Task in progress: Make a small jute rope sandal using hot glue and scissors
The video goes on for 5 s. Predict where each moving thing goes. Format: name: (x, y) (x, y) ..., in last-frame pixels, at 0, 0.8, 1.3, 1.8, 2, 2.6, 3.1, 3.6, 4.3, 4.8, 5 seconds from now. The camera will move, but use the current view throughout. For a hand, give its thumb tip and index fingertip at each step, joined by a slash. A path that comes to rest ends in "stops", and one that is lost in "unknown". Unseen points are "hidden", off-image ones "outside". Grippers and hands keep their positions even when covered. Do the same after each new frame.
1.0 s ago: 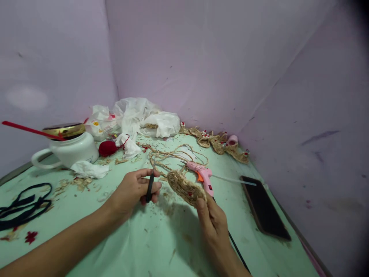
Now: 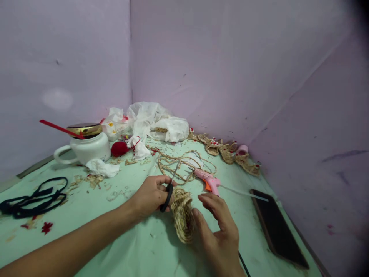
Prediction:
woven jute rope sandal: (183, 215) (180, 221) (191, 214) (192, 223) (191, 223) (189, 221) (188, 224) (211, 197) (207, 199) stops
black-handled scissors: (171, 187) (172, 186) (177, 188) (188, 203) (186, 202) (183, 194) (186, 196) (187, 224) (189, 220) stops
left hand: (176, 199)/(175, 186) (178, 202)/(179, 190) (184, 206)/(184, 192) (187, 217)/(194, 206) (188, 218)/(194, 205) (185, 212)/(189, 200) (182, 212)/(190, 197) (179, 231)/(184, 228) (178, 241)/(184, 237) (179, 234)/(186, 230) (179, 234)/(189, 226)
right hand: (200, 210)/(201, 198) (189, 222)/(198, 199) (195, 210)/(192, 193) (193, 219)/(189, 194) (191, 220)/(189, 195) (192, 220)/(188, 198) (189, 223)/(186, 200) (213, 201)/(213, 182) (201, 207)/(214, 188) stops

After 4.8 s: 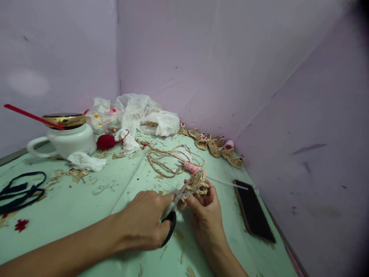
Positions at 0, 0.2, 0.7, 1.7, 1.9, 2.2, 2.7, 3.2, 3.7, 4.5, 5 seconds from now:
woven jute rope sandal: (194, 189) (193, 189) (194, 187) (180, 210) (180, 210) (180, 211) (183, 215) (184, 214) (184, 214) (182, 213) (183, 205)
black-handled scissors: (172, 207) (173, 208) (175, 207) (122, 166) stops
left hand: (167, 221)/(173, 218) (166, 221)/(176, 213) (169, 221)/(178, 226) (169, 205)/(168, 211) (168, 192)/(160, 205) (175, 211)/(169, 213) (177, 216)/(175, 208) (178, 217)/(175, 211) (178, 217)/(176, 211) (180, 215)/(174, 209) (181, 222)/(180, 209)
right hand: (188, 196)/(201, 178) (187, 197)/(199, 179) (189, 194)/(201, 179) (194, 219)/(197, 203) (203, 220)/(199, 211) (189, 206)/(188, 205) (195, 217)/(195, 220) (192, 215)/(196, 214) (192, 214)/(195, 214) (193, 212)/(193, 207) (186, 215)/(193, 198)

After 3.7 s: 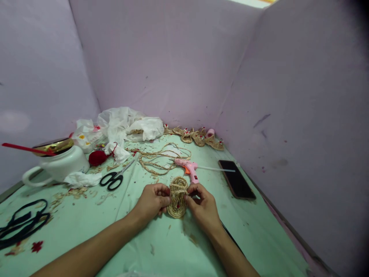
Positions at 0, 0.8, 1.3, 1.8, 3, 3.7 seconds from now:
woven jute rope sandal: (178, 197) (176, 197) (175, 190) (180, 193) (197, 166) (195, 167)
left hand: (172, 200)/(171, 197) (173, 197)/(168, 195) (175, 202)/(173, 194) (176, 198)/(176, 199) (193, 171)/(197, 165) (190, 171)/(195, 171)
right hand: (185, 196)/(187, 195) (185, 194)/(185, 190) (178, 196)/(183, 182) (189, 192)/(189, 182) (202, 170)/(205, 163) (203, 172)/(204, 168)

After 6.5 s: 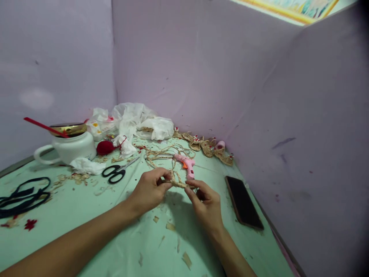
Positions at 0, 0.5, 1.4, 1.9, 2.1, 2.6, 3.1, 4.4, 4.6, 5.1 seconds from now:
woven jute rope sandal: (178, 182) (179, 183) (177, 196) (178, 189) (179, 186) (178, 196) (176, 196) (192, 158) (193, 158) (192, 161)
left hand: (170, 183)/(170, 184) (167, 186)/(170, 186) (169, 193)/(171, 192) (172, 189)/(168, 181) (167, 182)/(167, 171) (178, 188)/(175, 185) (175, 196)/(172, 186) (189, 162)/(189, 158) (189, 163)/(189, 161) (188, 163)/(187, 162)
right hand: (187, 188)/(187, 182) (190, 188)/(192, 179) (182, 196)/(183, 190) (184, 190)/(191, 186) (187, 189)/(193, 185) (184, 194)/(188, 182) (182, 194)/(181, 190) (196, 160)/(198, 158) (195, 160)/(196, 158) (198, 165)/(195, 161)

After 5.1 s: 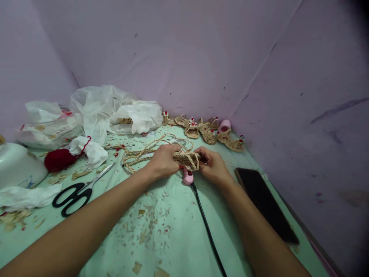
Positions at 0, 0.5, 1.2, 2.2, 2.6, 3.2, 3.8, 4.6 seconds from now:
woven jute rope sandal: (187, 159) (178, 150) (186, 178) (187, 159) (187, 158) (187, 159) (188, 159) (180, 194)
left hand: (182, 164)/(180, 163) (182, 154)/(182, 148) (198, 192)/(191, 174) (178, 160)/(180, 162) (181, 161)/(180, 162) (182, 162)/(180, 161) (185, 162)/(181, 161) (181, 197)/(179, 187)
right hand: (195, 163)/(192, 159) (196, 151)/(198, 145) (200, 188)/(202, 179) (195, 161)/(188, 156) (196, 161)/(187, 157) (195, 162)/(187, 157) (195, 163)/(187, 158) (215, 180)/(205, 175)

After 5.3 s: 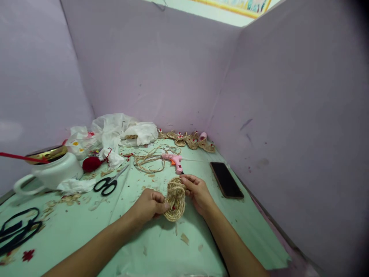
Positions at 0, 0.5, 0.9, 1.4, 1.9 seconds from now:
woven jute rope sandal: (175, 199) (172, 187) (170, 189) (166, 190) (168, 185)
left hand: (174, 206)/(162, 212) (169, 187)/(168, 193) (163, 186)/(168, 194) (164, 183)/(163, 193) (166, 190)/(165, 190)
right hand: (182, 178)/(181, 177) (174, 188)/(179, 180) (174, 189)/(176, 185) (211, 172)/(215, 167) (216, 178)/(227, 172)

